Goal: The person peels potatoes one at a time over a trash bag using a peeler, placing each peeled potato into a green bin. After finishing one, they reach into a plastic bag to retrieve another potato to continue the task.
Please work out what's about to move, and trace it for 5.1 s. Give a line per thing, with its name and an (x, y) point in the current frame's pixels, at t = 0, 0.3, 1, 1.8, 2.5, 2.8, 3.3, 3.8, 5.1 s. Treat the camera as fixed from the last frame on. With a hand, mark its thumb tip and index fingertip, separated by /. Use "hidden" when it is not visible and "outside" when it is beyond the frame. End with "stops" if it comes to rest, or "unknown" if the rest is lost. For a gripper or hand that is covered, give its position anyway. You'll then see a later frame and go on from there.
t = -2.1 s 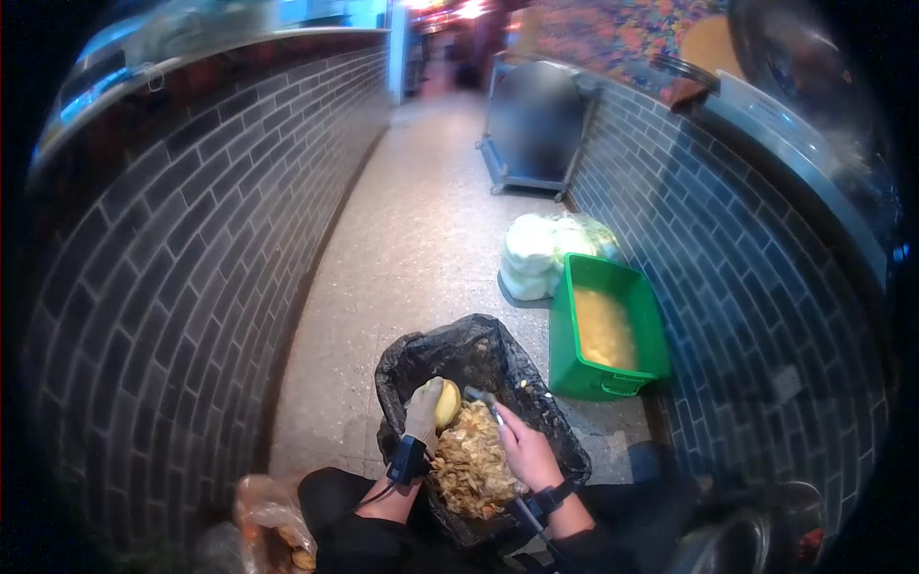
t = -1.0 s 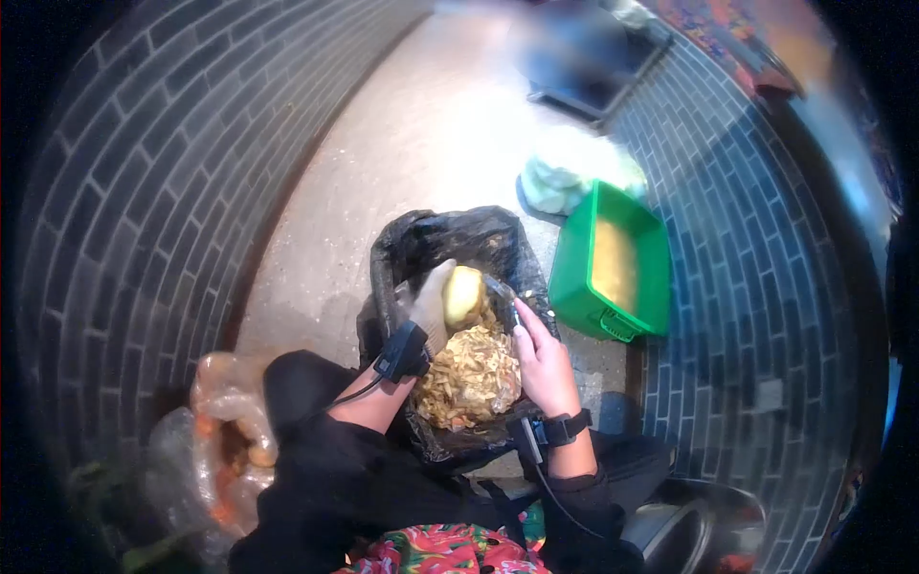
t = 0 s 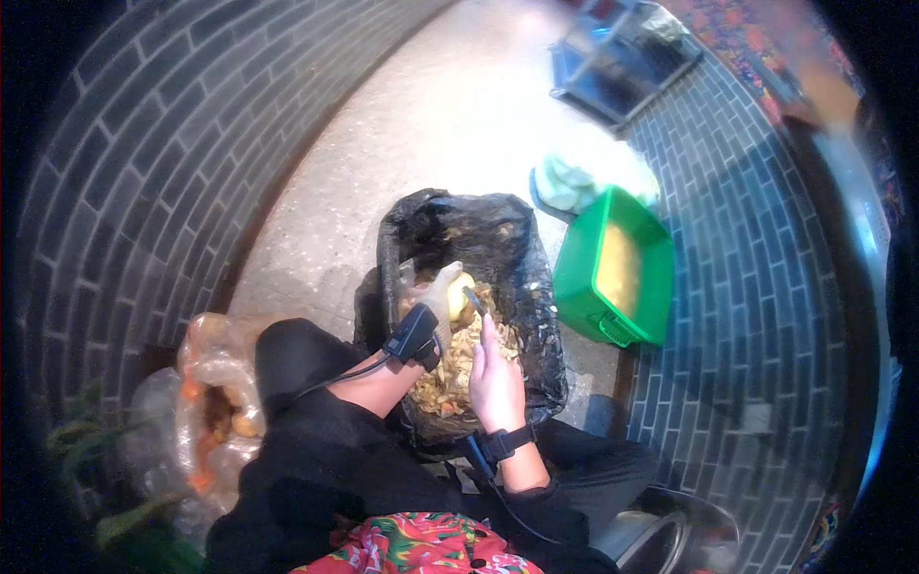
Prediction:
potato: (459, 296) (456, 299) (456, 275) (448, 261) (472, 288) (457, 279) (431, 256) (474, 273) (469, 263)
metal vegetable peeler: (480, 310) (476, 312) (501, 311) (458, 320) (501, 296) (481, 310) (458, 325) (512, 278) (510, 279)
left hand: (455, 265)/(463, 278) (458, 277)/(466, 284) (440, 238)/(459, 253) (436, 232)/(454, 248) (470, 256)/(485, 268) (445, 251)/(461, 260) (413, 231)/(435, 241) (462, 243)/(483, 254) (453, 236)/(477, 239)
right hand: (478, 352)/(490, 317) (472, 351)/(488, 317) (501, 344)/(510, 313) (468, 352)/(469, 324) (503, 324)/(508, 297) (481, 346)/(489, 311) (466, 355)/(468, 325) (518, 304)/(520, 274) (516, 311)/(520, 282)

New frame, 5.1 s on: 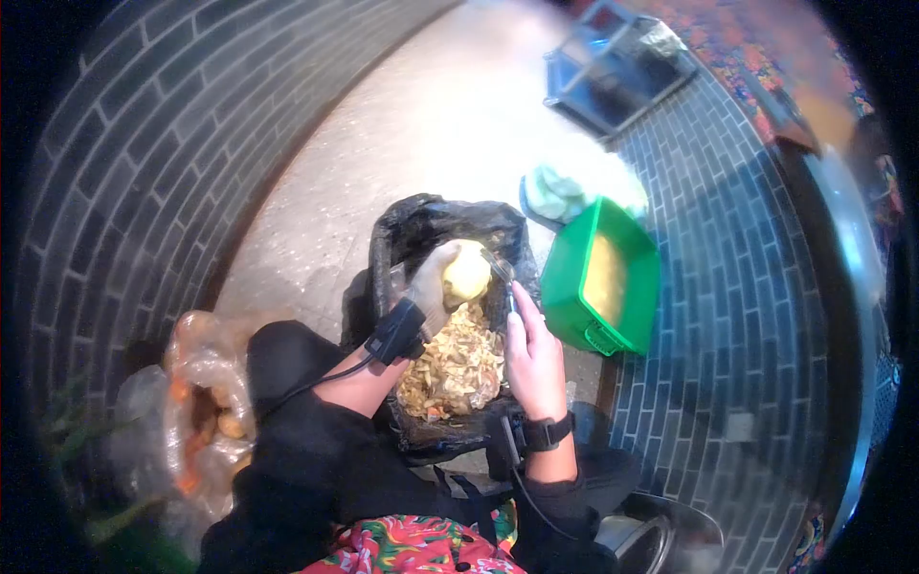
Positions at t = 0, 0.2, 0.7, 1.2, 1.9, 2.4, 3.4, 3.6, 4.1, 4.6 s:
potato: (467, 271) (463, 272) (454, 262) (441, 257) (458, 270) (436, 261) (450, 272) (444, 273) (430, 257) (448, 257)
metal vegetable peeler: (508, 288) (496, 291) (504, 296) (467, 303) (499, 291) (458, 316) (490, 291) (480, 293) (441, 324) (483, 302)
left hand: (452, 243)/(475, 248) (452, 247)/(471, 250) (423, 236)/(459, 240) (409, 235)/(449, 237) (432, 241)/(461, 245) (409, 243)/(438, 246) (425, 245)/(458, 247) (415, 246)/(446, 245) (406, 237)/(440, 243) (425, 237)/(448, 238)
right hand: (514, 320)/(517, 292) (499, 332)/(504, 302) (507, 331)/(516, 296) (471, 345)/(480, 309) (500, 327)/(509, 292) (459, 352)/(468, 319) (490, 325)/(499, 298) (475, 333)/(488, 302) (442, 361)/(454, 329) (484, 340)/(493, 311)

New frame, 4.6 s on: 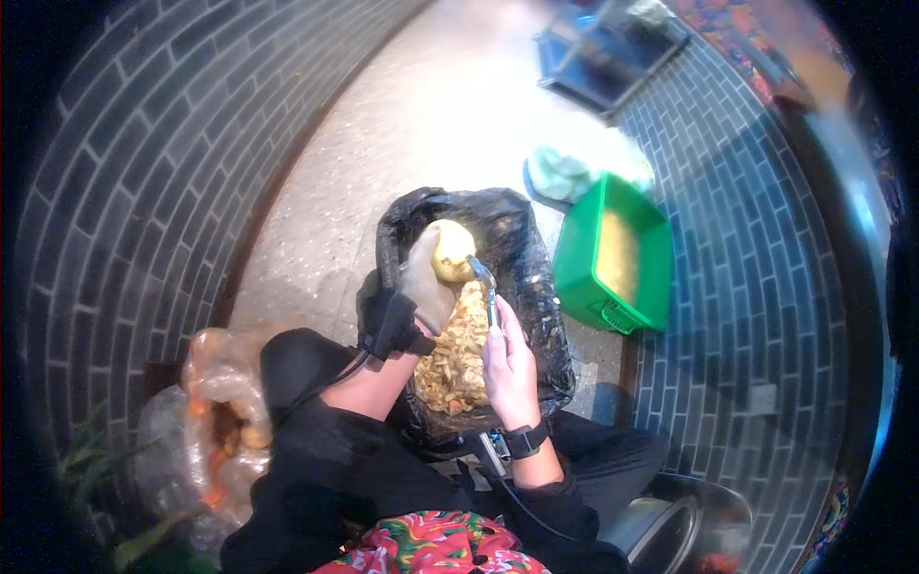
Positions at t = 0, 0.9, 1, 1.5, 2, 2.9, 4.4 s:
potato: (451, 250) (452, 242) (449, 245) (455, 247) (454, 246) (449, 243) (427, 265)
metal vegetable peeler: (490, 291) (492, 299) (493, 295) (451, 302) (483, 290) (526, 308) (454, 325)
left hand: (426, 232)/(449, 230) (434, 228)/(451, 224) (429, 229)/(445, 227) (427, 230)/(451, 236) (435, 231)/(460, 235) (474, 246)/(434, 222) (411, 239)/(431, 251)
right hand: (494, 330)/(501, 300) (486, 342)/(499, 311) (486, 340)/(499, 308) (441, 345)/(458, 315) (476, 327)/(501, 289) (518, 345)/(528, 326) (461, 357)/(465, 325)

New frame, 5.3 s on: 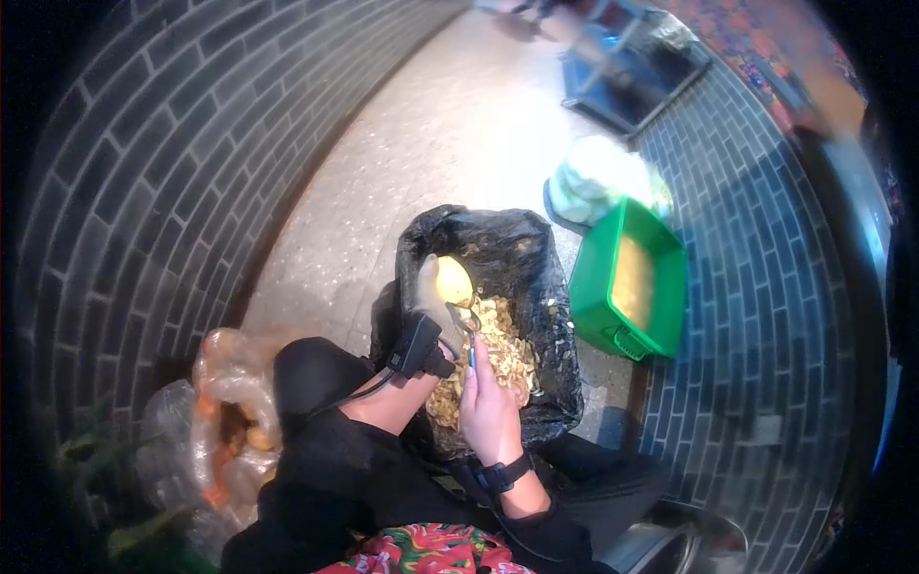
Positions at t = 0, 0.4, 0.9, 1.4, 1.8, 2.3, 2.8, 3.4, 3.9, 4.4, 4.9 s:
metal vegetable peeler: (470, 336) (483, 337) (482, 319) (494, 337) (487, 321) (486, 336) (492, 314) (496, 324) (466, 324) (469, 337) (505, 305)
left hand: (429, 255)/(449, 267) (429, 244)/(467, 257) (422, 256)/(452, 260) (435, 247)/(456, 259) (450, 258)/(463, 262) (437, 250)/(467, 262) (451, 264)/(460, 264) (432, 253)/(459, 257) (426, 256)/(450, 264) (432, 260)/(458, 266) (433, 248)/(462, 248)
right hand: (469, 374)/(482, 338) (492, 372)/(495, 338) (484, 359)/(493, 321) (500, 370)/(506, 337) (492, 358)/(502, 320) (489, 370)/(497, 337) (491, 354)/(504, 318) (500, 364)/(508, 330) (463, 365)/(478, 327) (470, 376)/(480, 340) (510, 347)/(516, 317)

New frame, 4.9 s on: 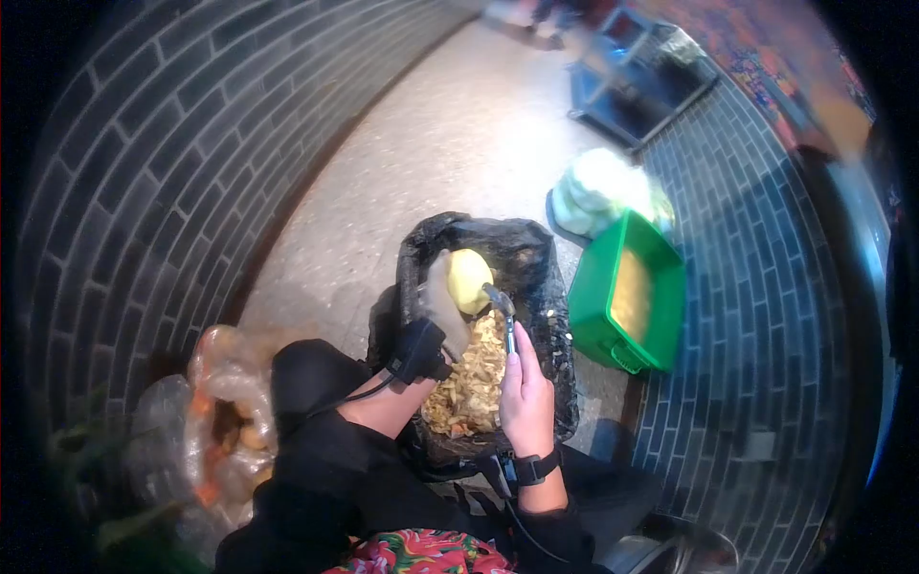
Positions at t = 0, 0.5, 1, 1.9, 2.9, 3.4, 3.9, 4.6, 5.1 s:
potato: (468, 281) (450, 277) (468, 281) (502, 298) (507, 391) (490, 387) (511, 378) (514, 377) (514, 388)
metal vegetable peeler: (507, 316) (460, 337) (501, 315) (571, 349) (542, 424) (583, 409) (538, 387) (559, 390) (572, 392)
left hand: (437, 255)/(466, 257) (423, 253)/(452, 267) (432, 254)/(458, 259) (525, 329)/(502, 274) (513, 420)/(509, 385) (490, 416)/(499, 379) (506, 407)/(527, 358) (513, 407)/(534, 358) (517, 420)/(521, 371)
right hand: (510, 357)/(517, 328) (461, 374)/(470, 337) (501, 358)/(514, 323) (558, 383)/(571, 363) (567, 412)/(531, 433) (560, 393)/(545, 410) (564, 370)/(550, 385) (575, 370)/(563, 387) (554, 377)/(550, 393)

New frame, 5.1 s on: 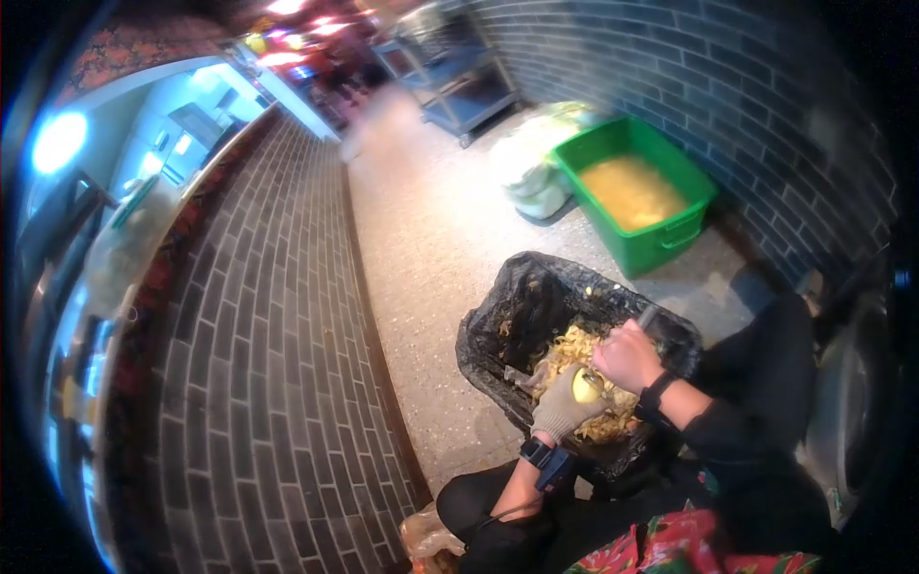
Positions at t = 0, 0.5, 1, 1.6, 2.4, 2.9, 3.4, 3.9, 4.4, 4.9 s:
metal vegetable peeler: (623, 342) hidden hidden hidden (590, 382) (583, 378) (608, 335) (655, 316) (634, 315) (616, 347)
left hand: (608, 402)/(582, 367) (602, 401)/(576, 358) (596, 403)/(574, 358) (601, 407)/(581, 360) (590, 394)/(566, 359) (589, 396)/(563, 355) (584, 394)/(561, 356) (586, 401)/(570, 357) (592, 414)/(579, 367) (585, 411)/(569, 370)
right hand: (595, 352)/(611, 360) (593, 339)/(607, 352) (600, 327)/(615, 345) (619, 328)/(637, 340) (588, 342)/(601, 360) (583, 341)/(597, 357) (573, 344)/(591, 356) (614, 322)/(627, 338) (596, 332)/(609, 347) (577, 357)/(592, 370)

